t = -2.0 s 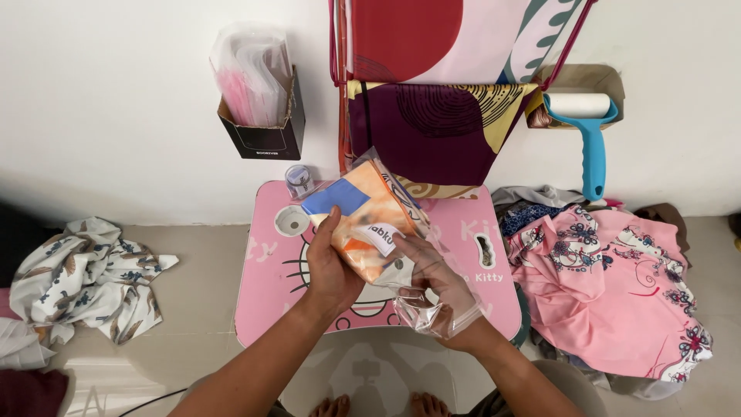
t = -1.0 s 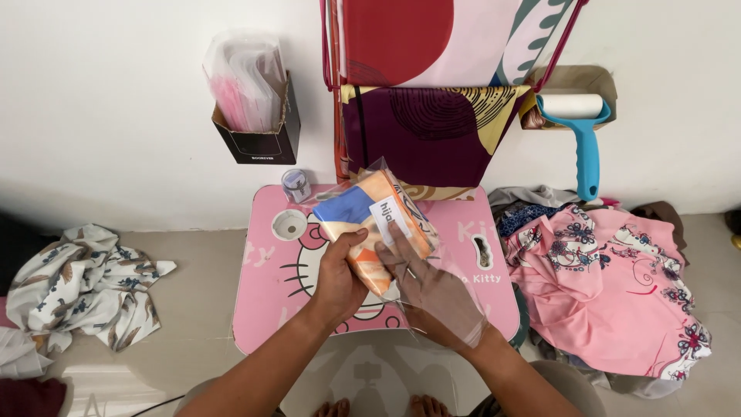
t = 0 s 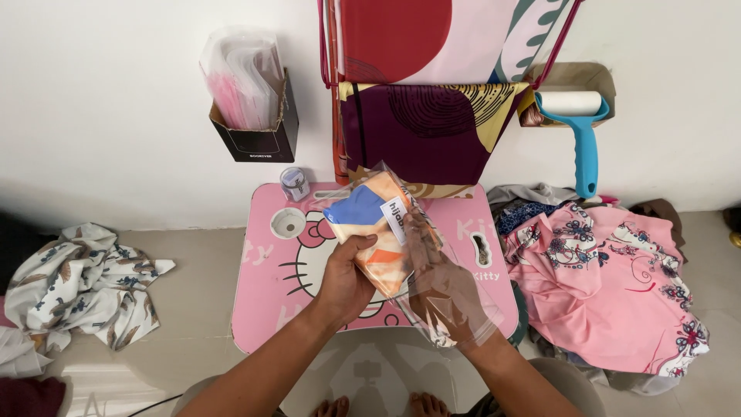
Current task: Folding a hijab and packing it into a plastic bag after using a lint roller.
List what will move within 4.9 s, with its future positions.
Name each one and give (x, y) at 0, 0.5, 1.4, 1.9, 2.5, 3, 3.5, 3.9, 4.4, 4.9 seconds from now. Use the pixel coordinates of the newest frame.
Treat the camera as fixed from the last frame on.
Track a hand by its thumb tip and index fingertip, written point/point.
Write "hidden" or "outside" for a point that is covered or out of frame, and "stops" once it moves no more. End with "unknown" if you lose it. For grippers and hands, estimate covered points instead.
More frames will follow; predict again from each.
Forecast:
folded orange and blue hijab in a labeled clear plastic bag: (380, 231) (384, 233) (386, 241) (368, 231) (360, 214) (422, 219) (414, 249) (406, 241) (415, 246) (407, 237)
left hand: (375, 238)/(387, 218) (373, 225)/(390, 218) (376, 238)/(383, 233) (357, 230)/(368, 221) (350, 220)/(362, 204) (439, 358)/(448, 347) (386, 238)/(379, 221) (376, 230)/(370, 225) (392, 235)/(385, 208) (376, 217)/(374, 222)
right hand: (422, 265)/(414, 230) (415, 275)/(403, 224) (419, 276)/(403, 228) (435, 277)/(399, 242) (369, 267)/(368, 240) (441, 233)/(440, 233) (437, 252)/(428, 225) (441, 226)/(433, 217) (453, 220)/(451, 214) (455, 217)/(452, 213)

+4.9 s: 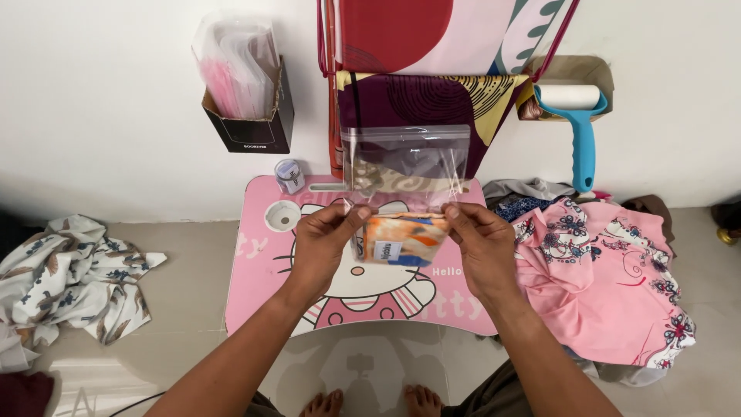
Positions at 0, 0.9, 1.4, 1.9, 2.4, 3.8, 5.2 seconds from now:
folded orange and blue hijab in a labeled clear plastic bag: (403, 229) (392, 242) (392, 251) (392, 252) (393, 255) (391, 265) (385, 266)
left hand: (372, 209)/(370, 213) (366, 229)/(362, 226) (364, 239)/(359, 231) (354, 240)/(355, 237) (354, 237)/(356, 236) (352, 250)/(350, 244) (367, 244)/(364, 262)
right hand: (452, 210)/(449, 206) (425, 227)/(426, 226) (424, 236)/(426, 230) (429, 241)/(429, 234) (432, 242)/(438, 228) (425, 271)/(424, 250) (400, 250)/(416, 242)

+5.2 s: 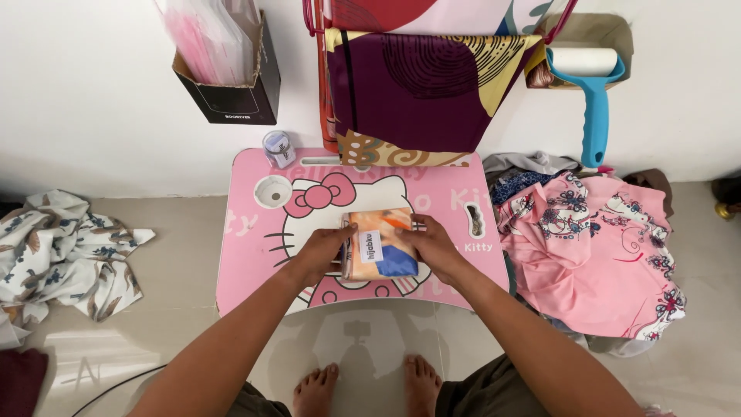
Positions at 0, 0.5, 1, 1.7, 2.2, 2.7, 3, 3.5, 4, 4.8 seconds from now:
left hand: (361, 223)/(358, 241) (358, 250)/(336, 237) (379, 306)/(373, 229) (373, 311)/(368, 231) (367, 309)/(367, 230) (369, 307)/(367, 231) (367, 308)/(367, 232) (368, 307)/(367, 231) (363, 305)/(367, 230) (368, 258)/(368, 227)
right hand: (396, 228)/(412, 218) (396, 253)/(402, 226) (374, 310)/(376, 227) (374, 312)/(371, 229) (377, 311)/(371, 229) stops

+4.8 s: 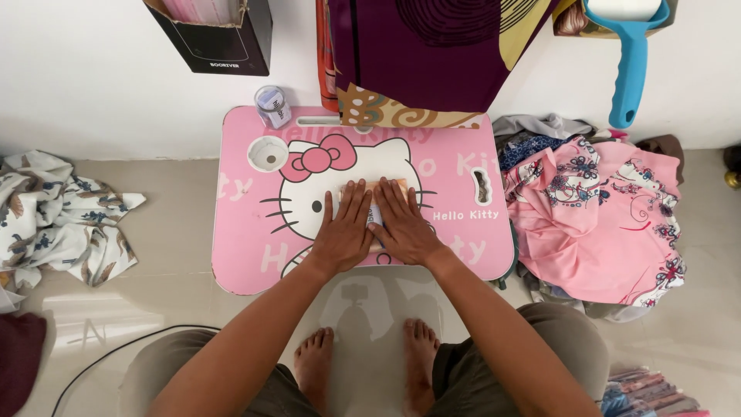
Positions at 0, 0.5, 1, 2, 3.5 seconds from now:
folded orange and blue hijab in a labeled clear plastic bag: (374, 215) (373, 215) (373, 216) (380, 207) outside
left hand: (371, 226)/(371, 193) (368, 229)/(370, 195) (370, 230)/(369, 196) (364, 191)/(353, 191) outside
right hand: (370, 225)/(374, 190) (366, 225)/(373, 192) (368, 225)/(372, 192) (401, 194)/(407, 185) outside

